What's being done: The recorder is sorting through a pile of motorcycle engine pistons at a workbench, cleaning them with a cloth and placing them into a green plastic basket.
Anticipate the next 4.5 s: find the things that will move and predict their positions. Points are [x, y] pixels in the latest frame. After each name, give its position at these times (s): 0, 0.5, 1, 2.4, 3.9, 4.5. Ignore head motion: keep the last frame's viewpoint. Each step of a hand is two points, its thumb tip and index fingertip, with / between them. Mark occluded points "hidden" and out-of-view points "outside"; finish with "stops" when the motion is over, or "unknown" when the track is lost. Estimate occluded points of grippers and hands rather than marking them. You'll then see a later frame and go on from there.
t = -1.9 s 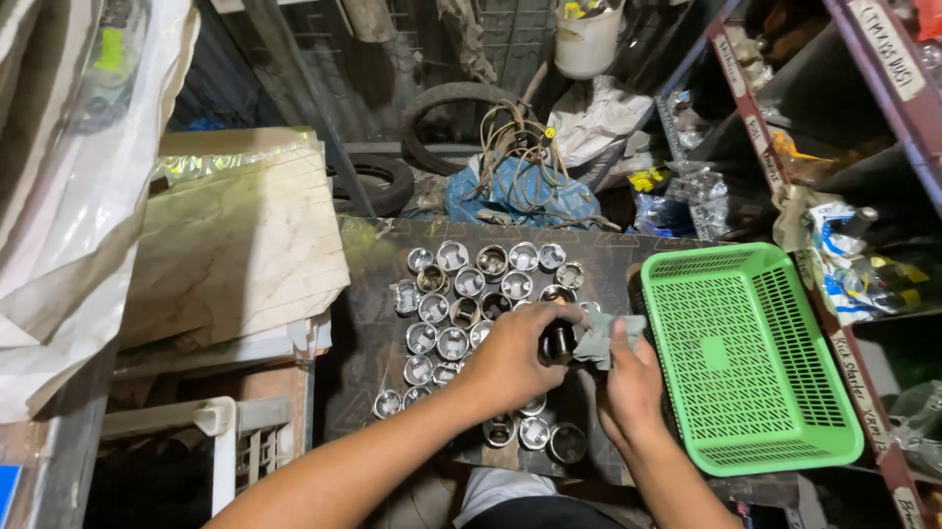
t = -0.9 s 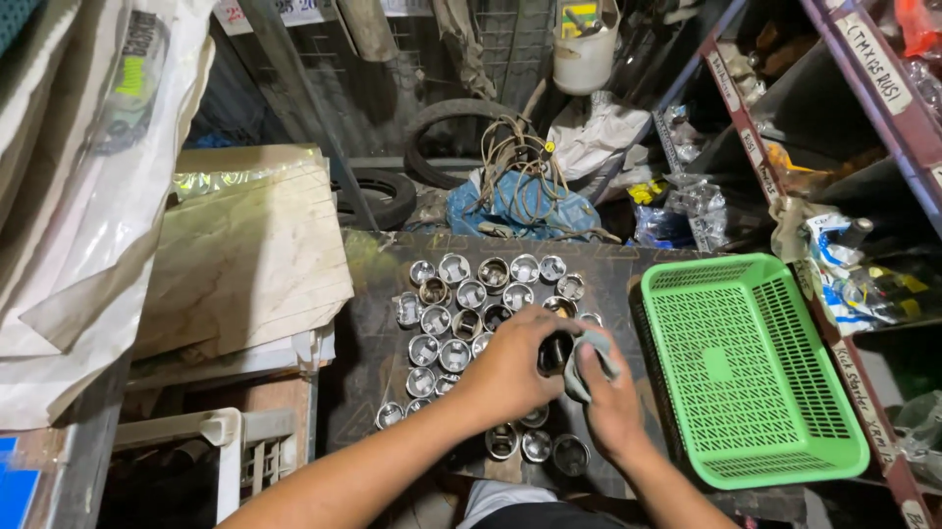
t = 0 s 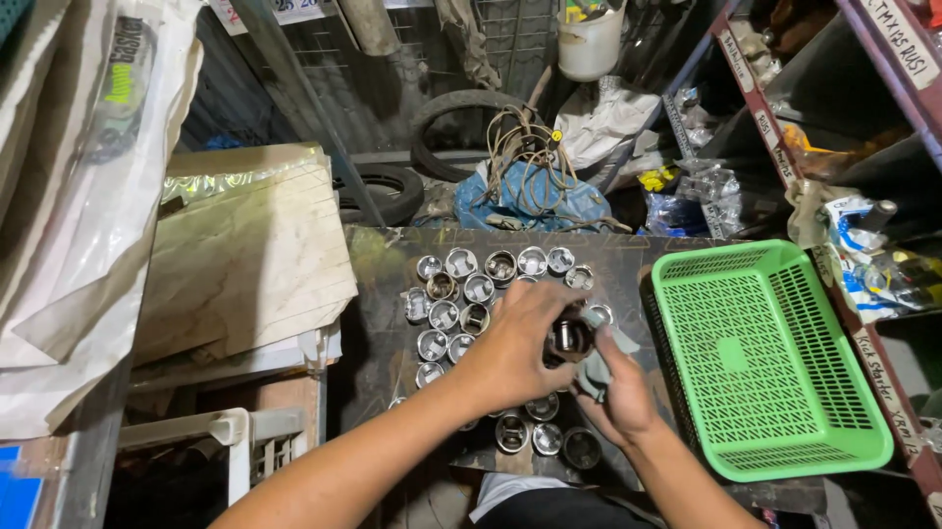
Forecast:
grey-green cloth: [601, 364] [634, 326] [607, 355] [589, 363] [609, 327] [603, 352]
dark blackened piston: [570, 338] [558, 332] [566, 347] [557, 349] [562, 343] [563, 364]
left hand: [573, 369]/[585, 293] [558, 367]/[547, 314] [560, 374]/[557, 316] [556, 377]/[546, 350] [575, 386]/[563, 345] [565, 398]/[558, 342]
right hand: [607, 331]/[578, 331] [675, 313]/[618, 307] [604, 350]/[593, 334] [571, 382]/[566, 355] [577, 327]/[600, 335] [632, 323]/[624, 312]

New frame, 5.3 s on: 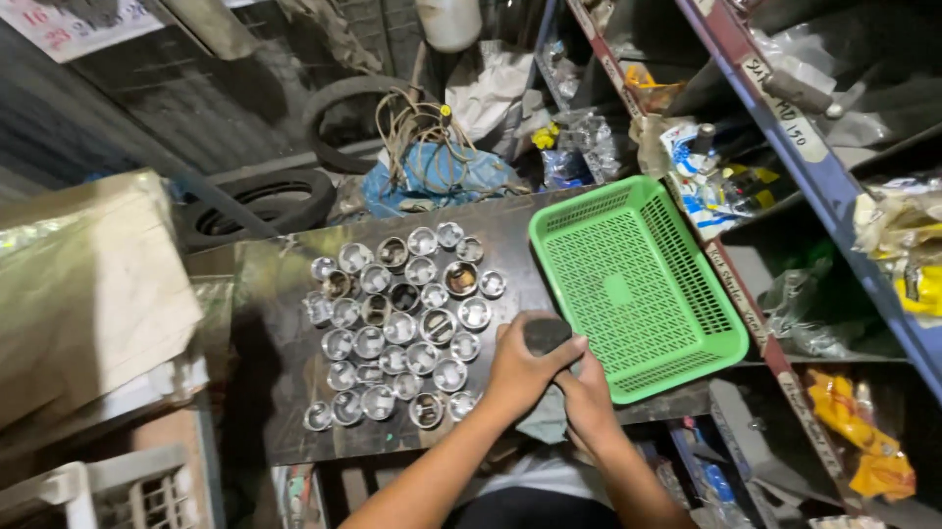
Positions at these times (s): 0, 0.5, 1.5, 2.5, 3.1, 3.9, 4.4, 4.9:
grey-green cloth: [546, 414] [599, 348] [490, 348] [492, 313] [442, 308] [482, 293] [446, 300] [456, 350]
dark blackened piston: [546, 335] [596, 288] [549, 236] stops
silver piston: [474, 313] [474, 313] [474, 313] [423, 308] [432, 315] [440, 321] [443, 347] [433, 346]
left hand: [580, 348]/[558, 329] [614, 302]/[572, 273] [490, 363]/[480, 346] [431, 340]/[436, 280] [451, 356]/[452, 280] [443, 353]/[417, 296] [430, 374]/[421, 337] [426, 374]/[428, 298]
right hand: [552, 365]/[549, 339] [598, 312]/[587, 322] [490, 346]/[486, 332] [518, 289]/[508, 253] [430, 329]/[427, 299] [497, 273]/[480, 259] [443, 305]/[433, 276] [451, 330]/[468, 299]

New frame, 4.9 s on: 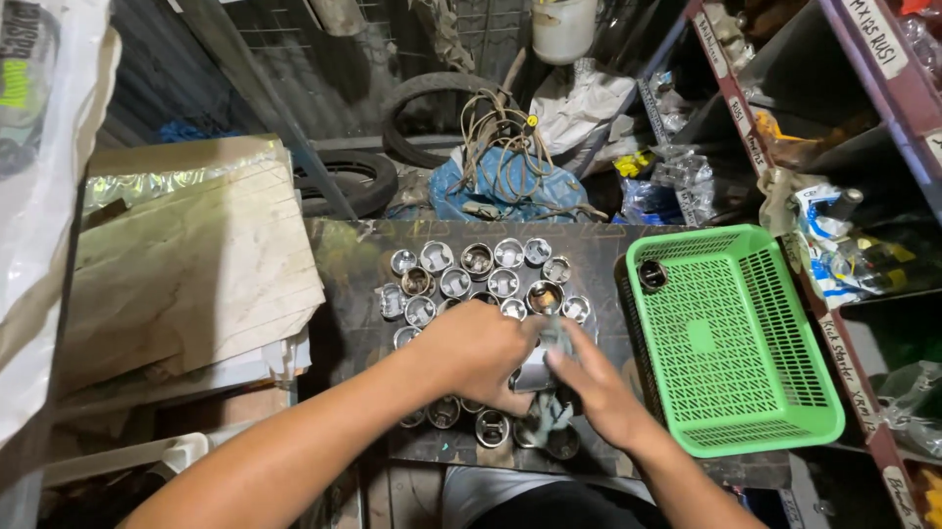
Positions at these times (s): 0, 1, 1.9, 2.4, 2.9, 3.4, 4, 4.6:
grey-green cloth: [551, 375] [577, 383] [553, 349] [566, 351] [551, 323] [556, 310] [555, 341] [525, 334]
silver piston: [533, 367] [538, 373] [535, 368] [521, 362] [526, 328] [522, 337] [532, 317] [516, 310]
left hand: [525, 396]/[534, 316] [518, 390]/[532, 337] [520, 355]/[531, 337] [508, 372]/[535, 326] [530, 351]/[537, 291] [540, 351]/[520, 292] [527, 285]/[537, 332] [526, 301]/[505, 326]
right hand: [558, 356]/[562, 322] [563, 346]/[552, 332] [558, 337]/[539, 314] [602, 323]/[558, 321] [550, 335]/[552, 304] [559, 352]/[563, 329] [552, 354]/[562, 348] [541, 304]/[531, 281]

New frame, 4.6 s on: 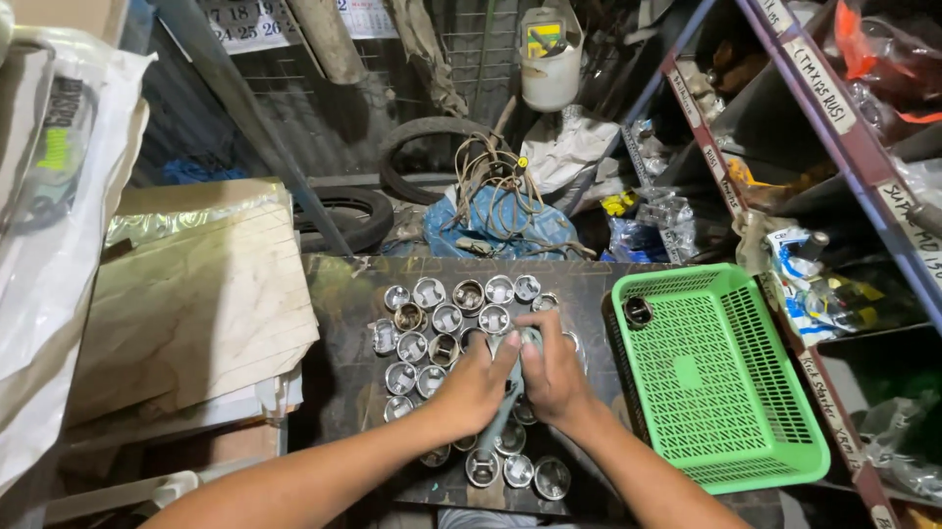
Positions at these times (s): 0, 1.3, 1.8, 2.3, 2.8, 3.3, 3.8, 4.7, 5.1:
grey-green cloth: [512, 375] [562, 450] [625, 453] [636, 457] [659, 418] [606, 403] [553, 401] [549, 323] [562, 350]
silver piston: [503, 350] [543, 432] [587, 428] [626, 405] [666, 364] [652, 345] stops
small silver piston: [562, 343] [562, 343] [562, 343] [562, 343] [562, 343] [562, 343] [563, 360] [523, 357] [518, 365]
left hand: [513, 343]/[493, 366] [547, 473]/[548, 387] [604, 464]/[588, 408] [628, 438]/[640, 381] [659, 414]/[666, 376] [576, 397]/[564, 363] [552, 404]/[546, 397] [547, 379]/[534, 332] [523, 398]/[526, 338]
right hand: [528, 346]/[519, 321] [582, 409]/[561, 430] [614, 414]/[611, 403] [631, 409]/[621, 410] [664, 376]/[673, 399] [591, 365]/[588, 367] [556, 373]/[560, 371] [546, 359]/[554, 343] [577, 342]/[576, 338]

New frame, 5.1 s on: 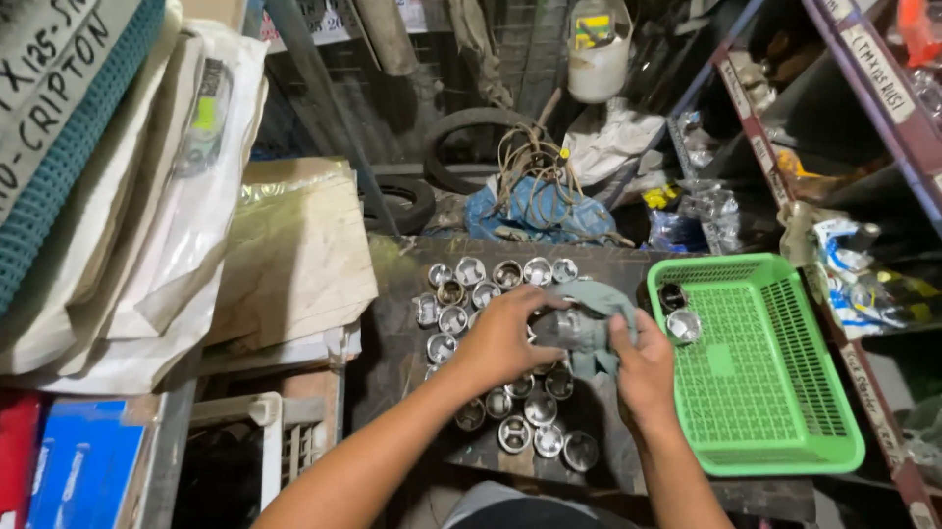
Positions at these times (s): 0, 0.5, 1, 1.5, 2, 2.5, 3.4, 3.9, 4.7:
grey-green cloth: [598, 323] [582, 339] [570, 379] [563, 313] [582, 371] [568, 386] [612, 351] [610, 342] [667, 356]
small silver piston: [556, 328] [556, 336] [556, 319] [548, 329] [565, 342] [567, 347] [589, 341] [599, 360] [668, 380]
left hand: [560, 360]/[565, 307] [556, 364]/[566, 311] [559, 349]/[559, 281] [559, 361]/[541, 289] [576, 379]/[542, 302] [572, 387]/[565, 309] [594, 366]/[586, 300] [591, 343]/[569, 382] [673, 395]/[662, 356]
right hand: [611, 316]/[611, 313] [584, 335]/[572, 333] [576, 328]/[555, 323] [570, 334]/[554, 310] [584, 327]/[555, 302] [586, 325]/[564, 286] [644, 353]/[605, 312] [591, 372]/[618, 338] [681, 366]/[663, 366]

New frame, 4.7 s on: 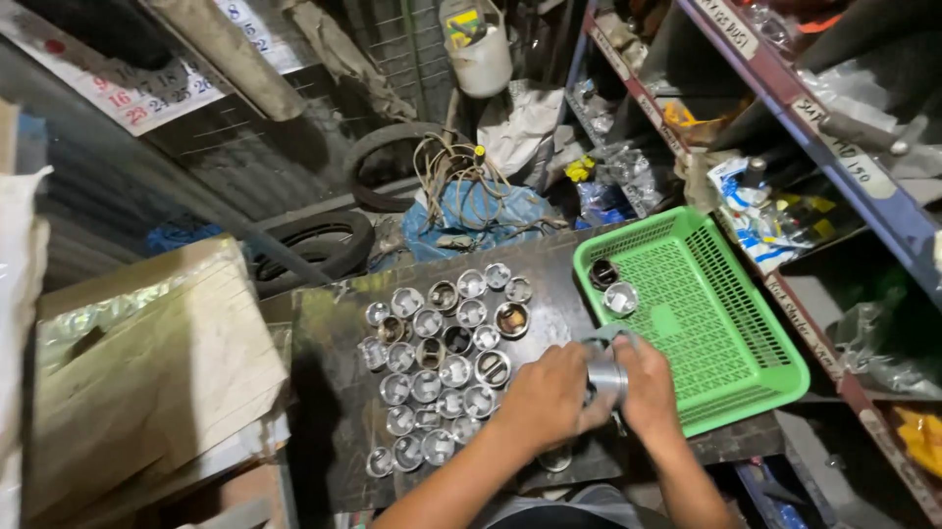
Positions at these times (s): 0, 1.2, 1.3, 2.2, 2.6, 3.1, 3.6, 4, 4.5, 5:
grey-green cloth: [606, 344] [619, 310] [588, 329] [513, 368] [551, 373] [578, 403] [495, 368] [490, 352] [477, 369] [557, 321]
small silver piston: [603, 376] [637, 267] stops
large piston with brown-stained interior: [511, 319] [511, 319] [511, 319] [509, 342] [482, 352] [481, 379] [488, 377] [484, 358] [471, 372] [446, 365]
left hand: [610, 391]/[592, 352] [589, 351]/[585, 332] [574, 358]/[568, 338] [524, 377]/[473, 346] [516, 393]/[483, 317] [508, 434]/[495, 342] [496, 391]/[490, 334] [478, 383]/[474, 318] [458, 397]/[466, 322] [482, 411]/[461, 325]
right hand: [621, 351]/[606, 354] [620, 303]/[620, 290] [584, 324]/[577, 313] [532, 375]/[520, 356] [562, 365]/[540, 339] [596, 383]/[587, 389] [501, 382]/[502, 377] [482, 418]/[480, 382] [459, 417]/[482, 408] [564, 341]/[553, 323]

